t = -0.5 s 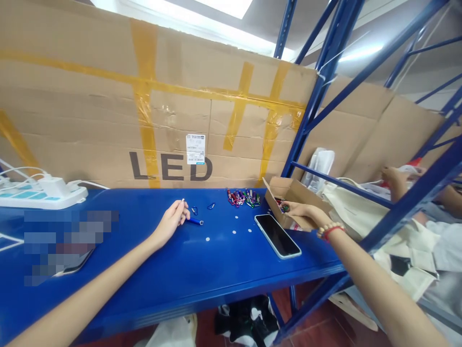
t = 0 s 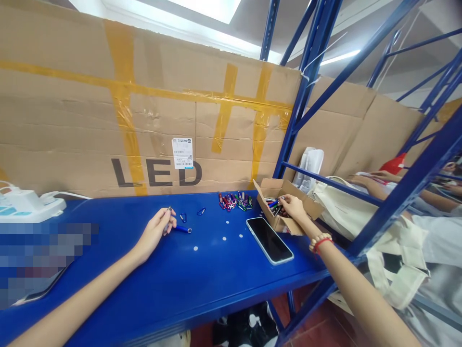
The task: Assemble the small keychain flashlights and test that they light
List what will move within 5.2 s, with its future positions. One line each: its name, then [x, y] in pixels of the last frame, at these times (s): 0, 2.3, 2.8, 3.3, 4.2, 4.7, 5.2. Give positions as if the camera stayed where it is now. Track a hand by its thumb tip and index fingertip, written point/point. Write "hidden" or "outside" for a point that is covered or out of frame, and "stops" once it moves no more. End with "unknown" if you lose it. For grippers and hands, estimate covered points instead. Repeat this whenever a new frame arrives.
silver keychain flashlight: [169, 213] [175, 222] [175, 223] [173, 223] [185, 223] hidden hidden
left hand: [173, 209]/[176, 215] [181, 215]/[183, 221] [181, 215]/[183, 221] [181, 214]/[181, 221] [201, 221]/[194, 227] [279, 213]/[260, 202] [270, 220]/[264, 208]

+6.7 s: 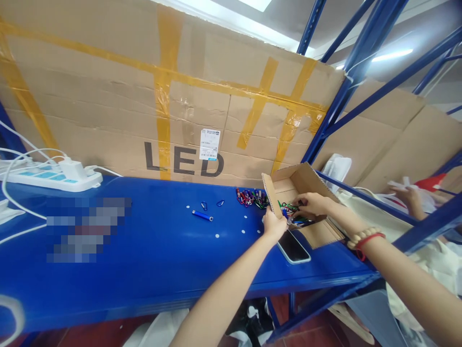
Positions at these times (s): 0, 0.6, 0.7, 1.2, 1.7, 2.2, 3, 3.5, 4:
right hand: [298, 208]/[294, 203] [299, 222]/[293, 220] [302, 216]/[299, 217] [299, 207]/[289, 192] [286, 261]/[286, 252] [297, 200]/[294, 196] [288, 214]/[280, 194] [294, 198]/[289, 197] [287, 219]/[276, 205]

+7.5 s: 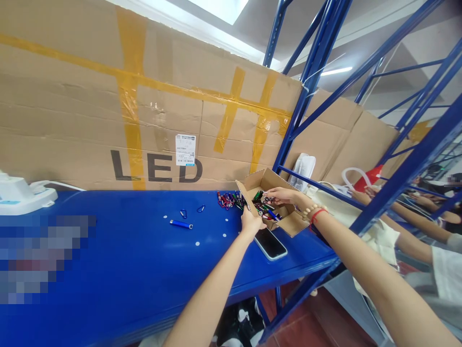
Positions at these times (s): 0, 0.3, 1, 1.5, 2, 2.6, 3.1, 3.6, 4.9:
small open cardboard box: [272, 200] [272, 201] [273, 201] [277, 203] [280, 206] stops
silver keychain flashlight: hidden hidden hidden hidden hidden [139, 203] [140, 208] hidden [160, 217]
silver carabiner clip: hidden hidden hidden [275, 195] [270, 193] [157, 204] [153, 217] [159, 216] [163, 212]
right hand: [260, 195]/[261, 199] [264, 195]/[264, 198] [266, 199]/[264, 195] [275, 193]/[277, 195] [273, 190]/[274, 191] [169, 204]/[168, 202] [165, 222]/[170, 215] [169, 221]/[165, 217] [175, 214]/[173, 217]

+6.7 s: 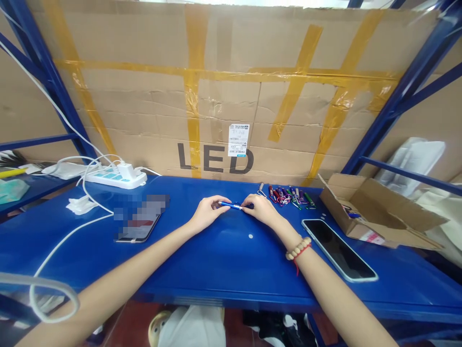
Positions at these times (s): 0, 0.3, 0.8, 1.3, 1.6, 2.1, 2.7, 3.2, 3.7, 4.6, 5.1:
blue keychain flashlight: [229, 204] [228, 197] [214, 199] [219, 205] [213, 196] [217, 200] [218, 199] [216, 200] [216, 199] [219, 206] [210, 199]
blue carabiner clip: [241, 205] [242, 197] [243, 188] [235, 199] [229, 202] [233, 205] [232, 204] [230, 210] [230, 206] [227, 202] [215, 202]
left hand: [231, 207]/[231, 203] [226, 199]/[224, 196] [224, 197]/[220, 195] [232, 197]/[227, 203] [227, 197]/[215, 200] [230, 200]/[220, 205] [229, 202]/[218, 206] [226, 200]/[216, 205] [227, 199]/[216, 204] [223, 212]/[220, 210] [217, 202]/[211, 205]
right hand: [242, 207]/[241, 208] [245, 203]/[243, 203] [245, 189]/[244, 186] [231, 202]/[231, 201] [229, 208]/[226, 197] [229, 209]/[226, 206] [225, 209]/[226, 197] [227, 214]/[232, 217] [228, 210]/[228, 215] [229, 204]/[231, 211] [252, 202]/[252, 196]

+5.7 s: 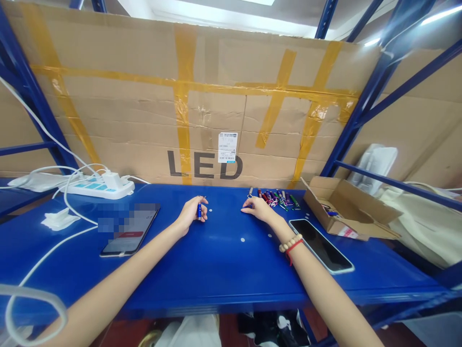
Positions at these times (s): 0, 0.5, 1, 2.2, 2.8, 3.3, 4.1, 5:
silver keychain flashlight: [250, 191] [250, 191] [250, 191] [250, 191] [250, 191] [216, 196] [213, 204] hidden
bunch of colorful keychain flashlights: [277, 200] [277, 200] [275, 199] [224, 221] [224, 221] [224, 221] [222, 226] [214, 223]
green keychain flashlight: hidden hidden hidden hidden hidden hidden [251, 193] [225, 208]
left hand: [204, 196]/[207, 203] [205, 200]/[215, 204] [208, 198]/[215, 201] [200, 209]/[208, 212] [206, 223]/[222, 227] [213, 197]/[217, 196] [249, 238]/[245, 218] [220, 202]/[221, 204]
right hand: [241, 209]/[242, 209] [323, 179]/[330, 171] [255, 185]/[275, 183] [251, 189]/[252, 183] [259, 203]/[254, 199] [227, 211]/[225, 205] [251, 196]/[249, 191] [223, 211]/[218, 212]

